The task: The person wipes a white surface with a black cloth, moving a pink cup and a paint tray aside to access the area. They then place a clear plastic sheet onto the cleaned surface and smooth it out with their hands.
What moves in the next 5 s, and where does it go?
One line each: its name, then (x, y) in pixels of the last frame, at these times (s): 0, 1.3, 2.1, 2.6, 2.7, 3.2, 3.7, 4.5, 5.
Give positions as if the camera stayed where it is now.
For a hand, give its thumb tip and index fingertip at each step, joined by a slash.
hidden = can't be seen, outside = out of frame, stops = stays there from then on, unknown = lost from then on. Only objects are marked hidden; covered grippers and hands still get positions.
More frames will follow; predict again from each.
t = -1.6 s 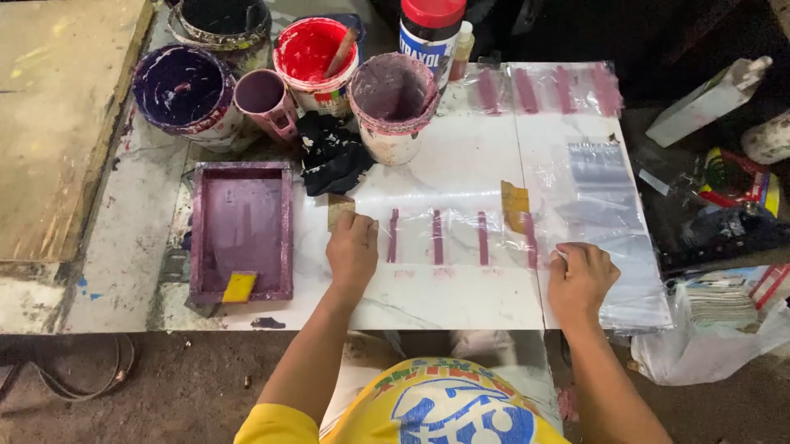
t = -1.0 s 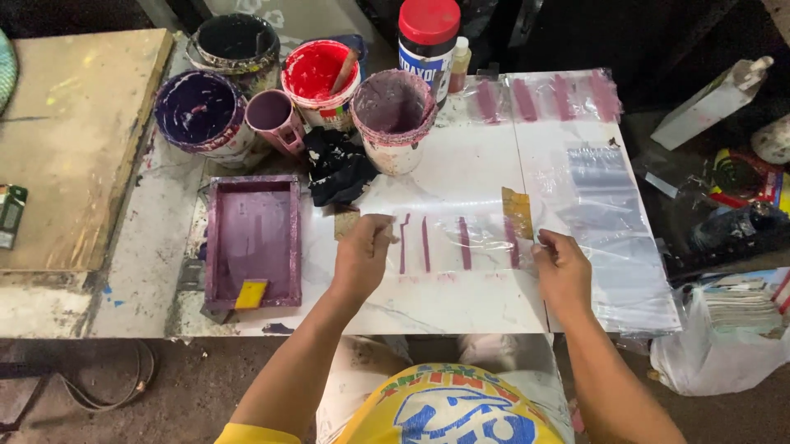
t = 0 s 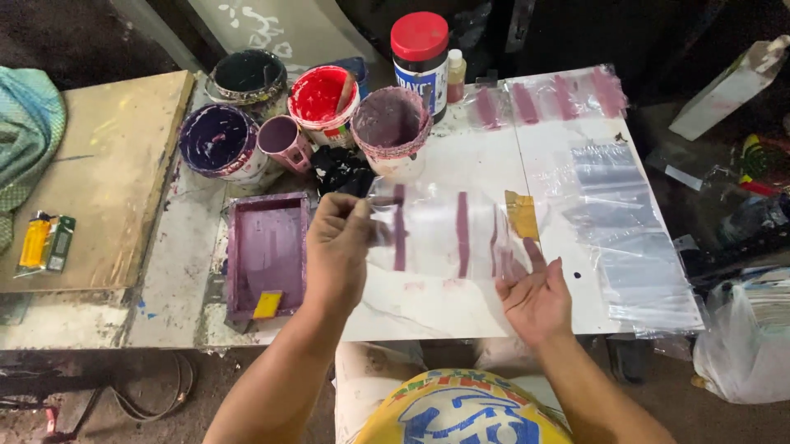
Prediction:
clear plastic sheet with purple stripes: (442, 232) (559, 93) (547, 97) stops
black floral cloth: (341, 171) (341, 171) (341, 171) (341, 171) (339, 172) (350, 178) (346, 177) (387, 206) (449, 208)
left hand: (363, 202)/(366, 204) (474, 90)/(476, 94) (506, 133)/(495, 115) (379, 205)/(356, 172) (372, 205)/(353, 174) (369, 199)/(367, 199) (346, 191)/(340, 186) (378, 231)/(371, 223) (359, 211)/(344, 200)
right hand: (562, 257)/(529, 240) (686, 52)/(633, 65) (638, 73)/(637, 48) (455, 229)/(458, 235) (448, 261)/(453, 275) (420, 255)/(421, 256) (406, 204)/(407, 180) (424, 215)/(423, 209) (461, 193)/(468, 184)

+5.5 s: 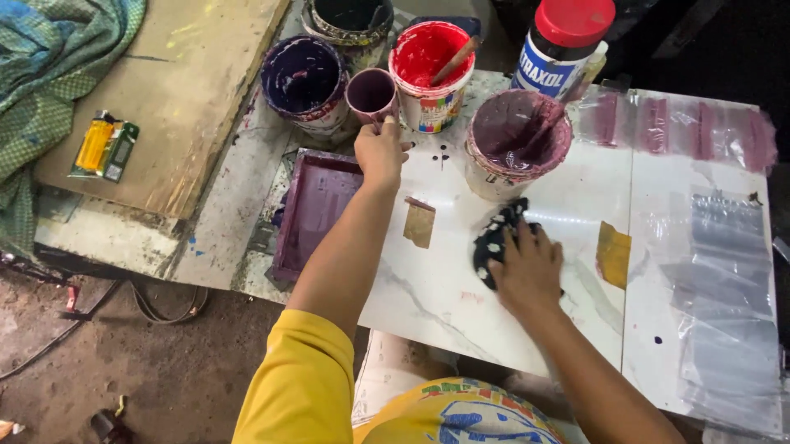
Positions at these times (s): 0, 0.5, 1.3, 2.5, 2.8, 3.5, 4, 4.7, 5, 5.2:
black floral cloth: (504, 241) (511, 232) (488, 309) (528, 318) (528, 317) (530, 318) (531, 318) (540, 298) (571, 300) (580, 300)
pink cup with handle: (374, 101) (379, 121) (448, 202) (490, 250) (495, 252) (500, 251) (503, 251) (479, 232) (423, 178) (403, 155)
left hand: (387, 119)/(382, 127) (385, 139)/(392, 140) (441, 230)/(432, 241) (480, 295)/(471, 296) (485, 297)/(476, 299) (487, 296)/(481, 298) (485, 295)/(483, 298) (458, 259)/(454, 259) (414, 204)/(409, 213) (405, 171)/(403, 178)
right hand: (493, 260)/(506, 232) (501, 251)/(519, 223) (491, 340)/(493, 304) (530, 299)/(524, 302) (527, 297)/(521, 302) (526, 297)/(522, 302) (526, 298)/(524, 301) (533, 278)/(528, 280) (542, 268)/(537, 269) (564, 277)/(559, 277)

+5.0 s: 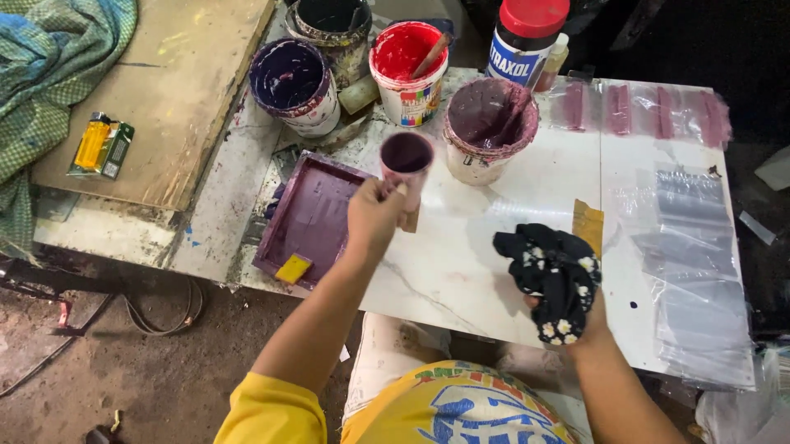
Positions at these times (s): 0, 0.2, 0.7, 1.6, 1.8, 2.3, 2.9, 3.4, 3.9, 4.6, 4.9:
black floral cloth: (553, 276) (563, 279) (572, 287) (587, 293) (594, 283) (548, 209) (499, 228) (557, 287) (546, 207) (417, 221) (464, 265)
pink cup with handle: (406, 165) (386, 146) (366, 103) (365, 112) stops
left hand: (399, 192)/(395, 201) (389, 162)/(388, 169) (382, 124)/(381, 130) (389, 242)/(380, 225) (381, 231)/(376, 219) (396, 260)/(393, 247) (400, 277)/(397, 266) (393, 278)/(386, 263) (397, 297)/(383, 259) (390, 308)/(378, 258) (391, 313)/(375, 258)
right hand: (524, 247)/(519, 249) (547, 258)/(542, 258) (578, 266)/(572, 264) (589, 265)/(582, 256) (608, 278)/(601, 267) (536, 224)/(557, 203) (492, 264)/(504, 219) (533, 321)/(570, 288) (527, 227)/(551, 204) (405, 250)/(414, 217) (465, 299)/(469, 260)

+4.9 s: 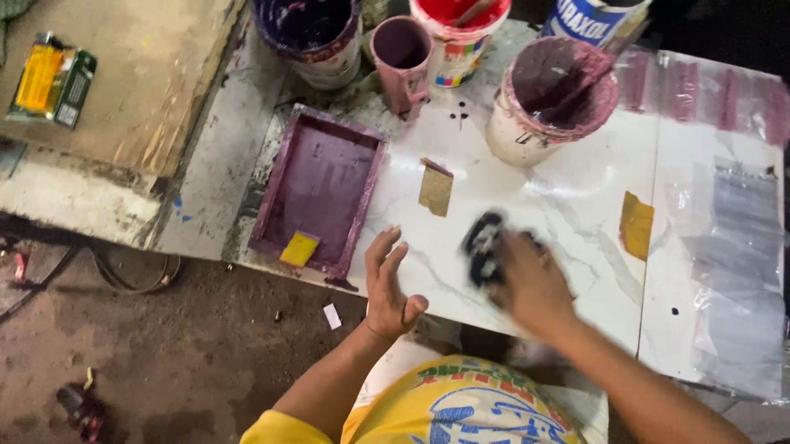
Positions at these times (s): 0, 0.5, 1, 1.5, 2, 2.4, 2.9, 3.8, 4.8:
black floral cloth: (491, 250) (455, 187) (540, 256) (558, 245) (588, 238) (522, 246) (526, 272) (541, 270) (474, 270)
left hand: (427, 313)/(408, 244) (429, 308)/(410, 243) (434, 302)/(413, 237) (429, 301)/(410, 236) (430, 294)/(411, 236) (434, 294)/(416, 238) (436, 289)/(418, 237) stops
right hand: (489, 288)/(498, 246) (444, 214)/(457, 177) (514, 294)/(553, 248) (602, 237)/(602, 233) (529, 242)/(555, 214) (512, 270)/(525, 274) (547, 279)/(550, 279) (620, 263)/(608, 289) (478, 305)/(494, 262)

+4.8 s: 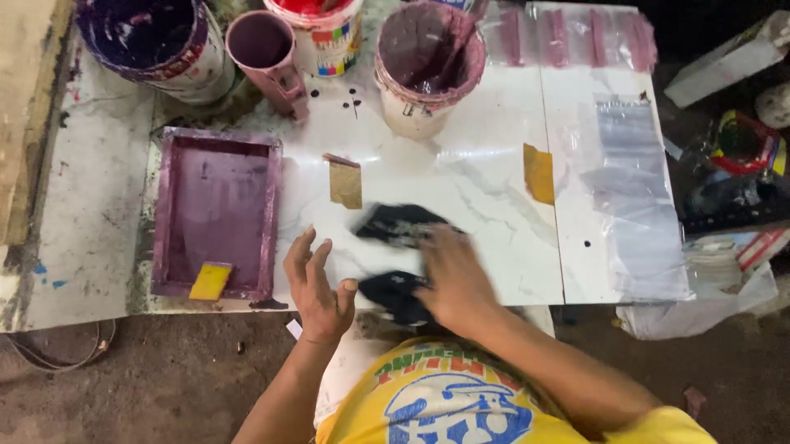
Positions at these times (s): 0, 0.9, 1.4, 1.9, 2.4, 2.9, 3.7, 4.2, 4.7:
black floral cloth: (405, 257) (532, 248) (537, 261) (484, 183) (455, 197) (484, 202) (493, 234) (418, 222) (375, 240)
left hand: (356, 288)/(331, 241) (364, 293)/(338, 245) (364, 293)/(338, 244) (364, 293)/(338, 243) (359, 288)/(338, 245) (363, 289)/(334, 239) (373, 298)/(344, 233) (486, 283)/(449, 224) (411, 297)/(385, 246)
right hand: (415, 290)/(422, 244) (521, 259)/(557, 231) (530, 298)/(563, 268) (485, 163)/(529, 140) (448, 213)/(465, 169) (471, 190)/(502, 160) (479, 243)/(504, 216) (515, 242)/(519, 212) (517, 279)/(522, 253)

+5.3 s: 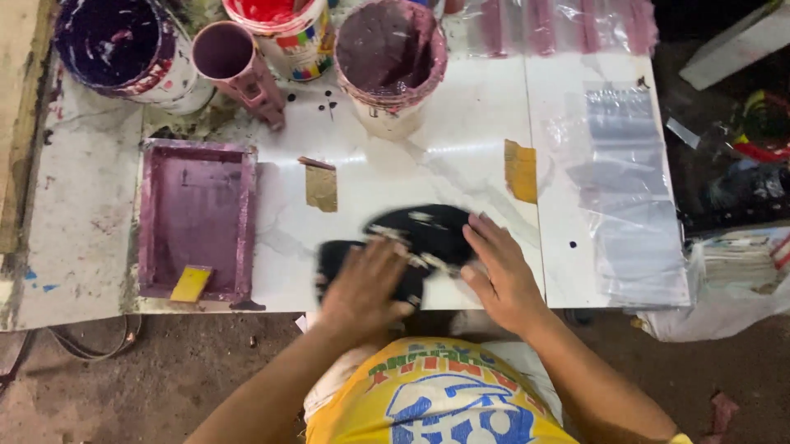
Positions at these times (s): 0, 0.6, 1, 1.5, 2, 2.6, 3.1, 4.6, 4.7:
black floral cloth: (401, 247) (410, 248) (393, 226) (448, 225) (360, 254) (472, 239) (464, 235) (420, 241) (377, 247)
left hand: (416, 313)/(406, 254) (429, 309)/(421, 252) (398, 242)/(387, 208) (448, 238)/(438, 196) (377, 284)/(343, 243) (485, 246)/(484, 198) (449, 267)/(456, 215) (274, 335)/(273, 273) (264, 346)/(262, 283)
right hand: (464, 269)/(464, 229) (450, 258)/(452, 219) (403, 240)/(408, 199) (459, 232)/(468, 190) (387, 290)/(378, 250) (477, 255)/(492, 212) (452, 265)/(464, 225) (391, 235)/(391, 185) (349, 250)/(341, 201)

